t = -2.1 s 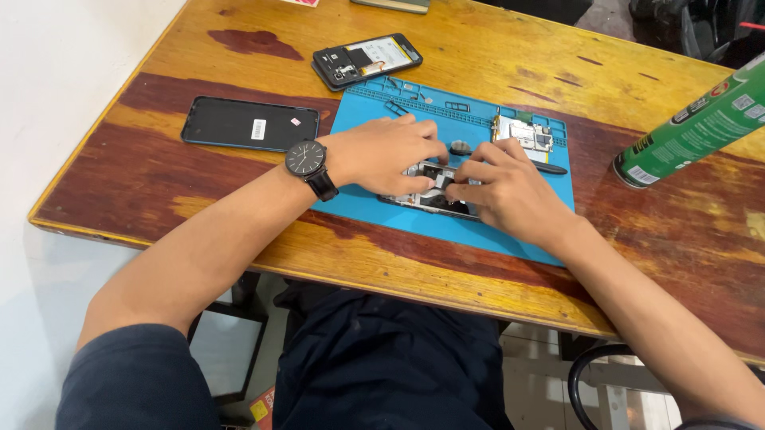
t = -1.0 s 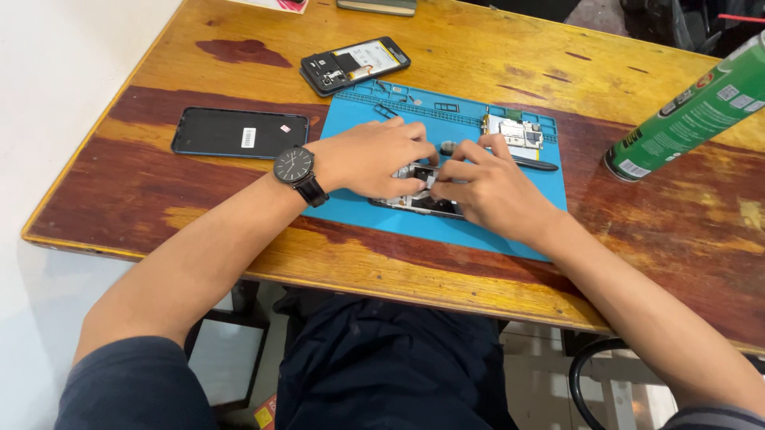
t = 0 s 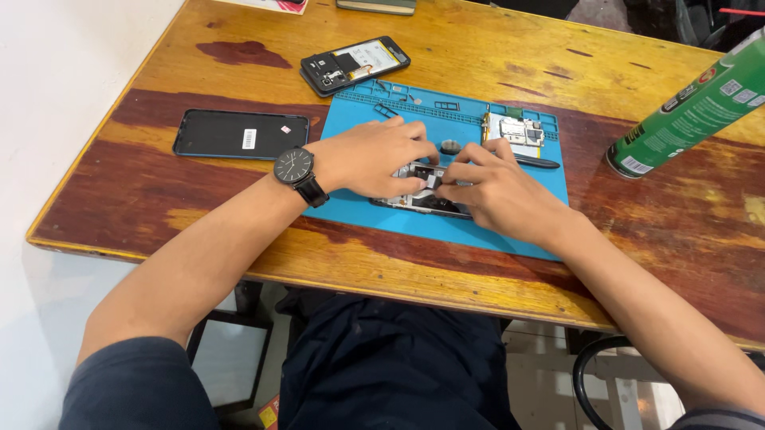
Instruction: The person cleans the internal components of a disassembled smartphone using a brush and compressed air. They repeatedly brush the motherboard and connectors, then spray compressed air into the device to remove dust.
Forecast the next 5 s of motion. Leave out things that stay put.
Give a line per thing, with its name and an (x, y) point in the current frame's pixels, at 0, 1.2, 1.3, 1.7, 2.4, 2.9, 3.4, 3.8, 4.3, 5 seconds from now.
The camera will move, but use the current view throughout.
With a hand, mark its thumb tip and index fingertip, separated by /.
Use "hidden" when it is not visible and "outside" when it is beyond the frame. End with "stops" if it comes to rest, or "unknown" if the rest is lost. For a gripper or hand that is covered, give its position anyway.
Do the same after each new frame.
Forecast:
left hand: (418, 188)/(429, 164) (417, 187)/(429, 163) (418, 187)/(430, 163) (417, 188)/(428, 164) (416, 186)/(429, 163) (415, 188)/(428, 163) (418, 187)/(430, 164) (418, 187)/(430, 163) (419, 188)/(431, 163) (422, 217)/(430, 164)
right hand: (471, 207)/(438, 196) (463, 207)/(434, 196) (461, 207)/(433, 193) (461, 208)/(435, 194) (454, 209)/(431, 197) (453, 203)/(430, 196) (457, 205)/(432, 195) (462, 208)/(434, 198) (469, 213)/(438, 202) (514, 163)/(487, 148)

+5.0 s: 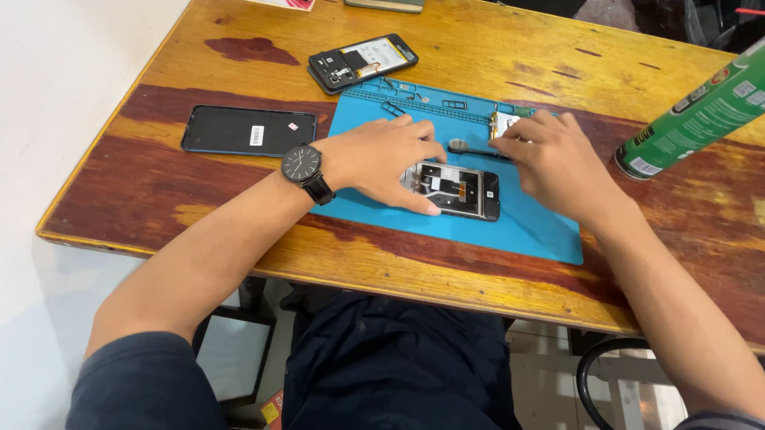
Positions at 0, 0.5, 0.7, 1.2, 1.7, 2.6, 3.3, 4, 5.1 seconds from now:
green spray can: (698, 116) (698, 116) (714, 110) (681, 109) (616, 120) (587, 119) (662, 112) (688, 111) (704, 123)
black cleaning brush: (485, 153) (485, 153) (485, 153) (485, 153) (485, 153) (485, 153) (485, 153) (485, 153) (551, 111)
right hand: (522, 161)/(495, 146) (758, 35)/(760, 41) outside (749, 53)/(712, 71) (580, 105)/(591, 92) (557, 110)/(572, 95) (763, 43)/(724, 57) outside/(749, 45) (526, 126)/(532, 115)

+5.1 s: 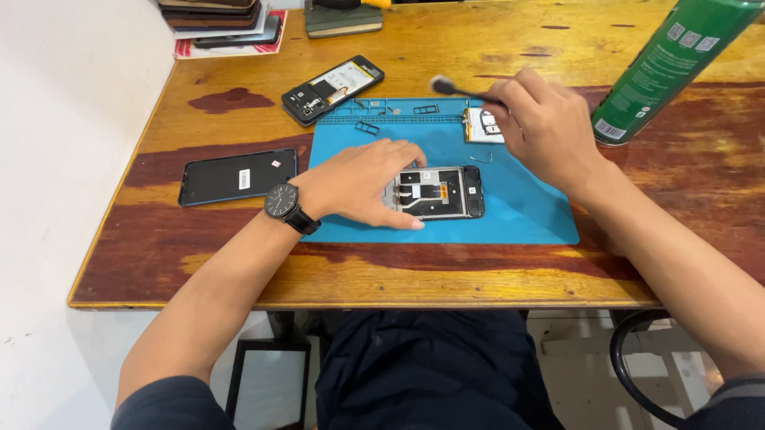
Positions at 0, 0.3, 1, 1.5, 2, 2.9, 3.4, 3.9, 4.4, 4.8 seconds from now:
black cleaning brush: (490, 99) (482, 181) (462, 190) (471, 194) (477, 182) (464, 188) (462, 193) (482, 184) (472, 188) (465, 186)
left hand: (415, 227)/(418, 167) (412, 193)/(414, 171) (410, 189)/(415, 169) (412, 187)/(416, 168) (418, 186)/(421, 165) (416, 183)/(420, 161) stops
right hand: (490, 112)/(493, 100) (481, 189)/(467, 183) (465, 202)/(448, 195) (479, 199)/(464, 189) (480, 194)/(457, 183) (470, 196)/(448, 188) (470, 198)/(443, 190) (475, 199)/(450, 193) (471, 197)/(450, 190) (473, 192)/(445, 183)

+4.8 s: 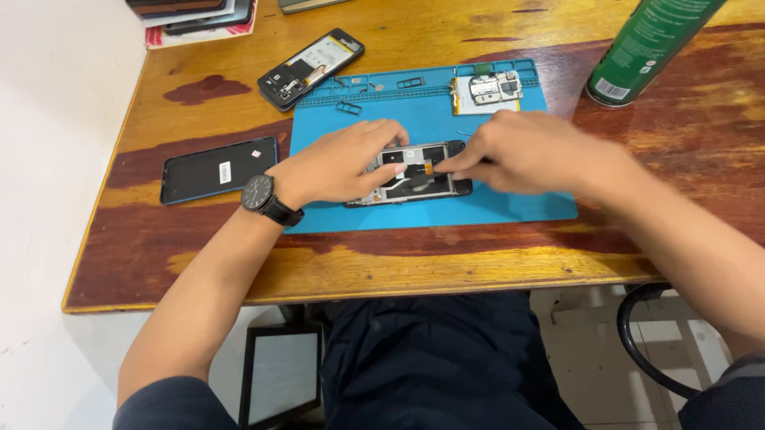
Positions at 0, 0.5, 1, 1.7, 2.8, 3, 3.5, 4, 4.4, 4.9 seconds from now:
black cleaning brush: (454, 171) (454, 173) (453, 173) (454, 173) (447, 173) (464, 171) (450, 173) (456, 177) (463, 173) (465, 159)
right hand: (464, 176)/(434, 167) (465, 183)/(439, 175) (460, 184)/(432, 174) (459, 185)/(431, 175) (450, 183)/(426, 176) (459, 189)/(435, 180) (451, 188)/(427, 177) (458, 189)/(428, 178) (460, 188)/(432, 177) (456, 178)/(437, 166)

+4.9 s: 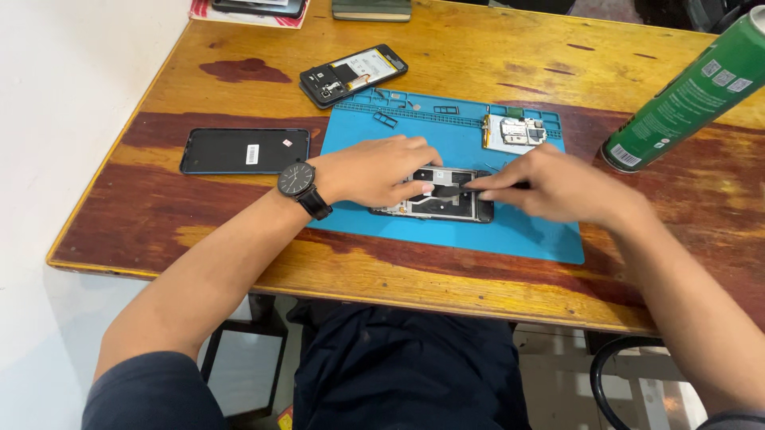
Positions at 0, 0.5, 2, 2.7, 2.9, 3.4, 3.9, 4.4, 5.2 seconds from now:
black cleaning brush: (493, 188) (480, 202) (489, 199) (484, 202) (470, 199) (491, 179) (486, 201) (497, 192) (490, 197)
left hand: (426, 191)/(435, 168) (426, 191)/(434, 167) (422, 189)/(458, 157) (425, 186)/(459, 157) (426, 185)/(460, 156) (424, 183)/(455, 156) (426, 188)/(459, 160) (428, 187)/(469, 155) (425, 189)/(466, 156)
right hand: (481, 203)/(464, 189) (479, 212)/(457, 198) (498, 211)/(452, 204) (493, 210)/(448, 201) (500, 204)/(446, 197) (512, 197)/(464, 187) (494, 212)/(452, 203) (508, 211)/(472, 201) (493, 205)/(452, 201)

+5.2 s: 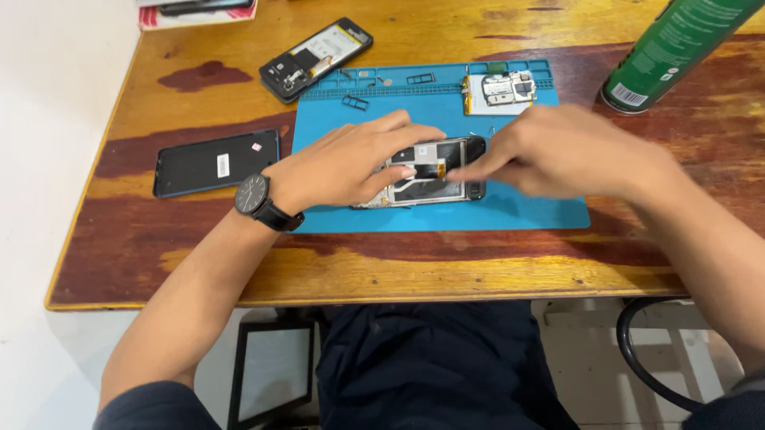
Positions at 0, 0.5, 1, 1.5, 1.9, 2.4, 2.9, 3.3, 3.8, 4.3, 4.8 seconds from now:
black cleaning brush: (476, 174) (457, 187) (509, 163) (506, 151) (505, 156) (467, 180) (487, 161) (501, 160) (456, 180) (464, 170) (473, 161)
left hand: (404, 176)/(443, 133) (402, 176)/(439, 136) (395, 171)/(428, 133) (407, 171)/(403, 138) (410, 170)/(409, 139) (415, 170)/(414, 136) (414, 168)/(410, 141) (412, 169)/(412, 139) (413, 168)/(413, 141) (413, 162)/(415, 137) (412, 162)/(412, 132)
right hand: (481, 182)/(435, 185) (479, 187)/(430, 190) (521, 178)/(474, 174) (526, 153)/(495, 155) (527, 162)/(493, 162) (492, 185)/(448, 183) (506, 172)/(467, 169) (510, 174)/(474, 177) (481, 182)/(426, 185) (483, 179)/(442, 177) (476, 170)/(450, 167)

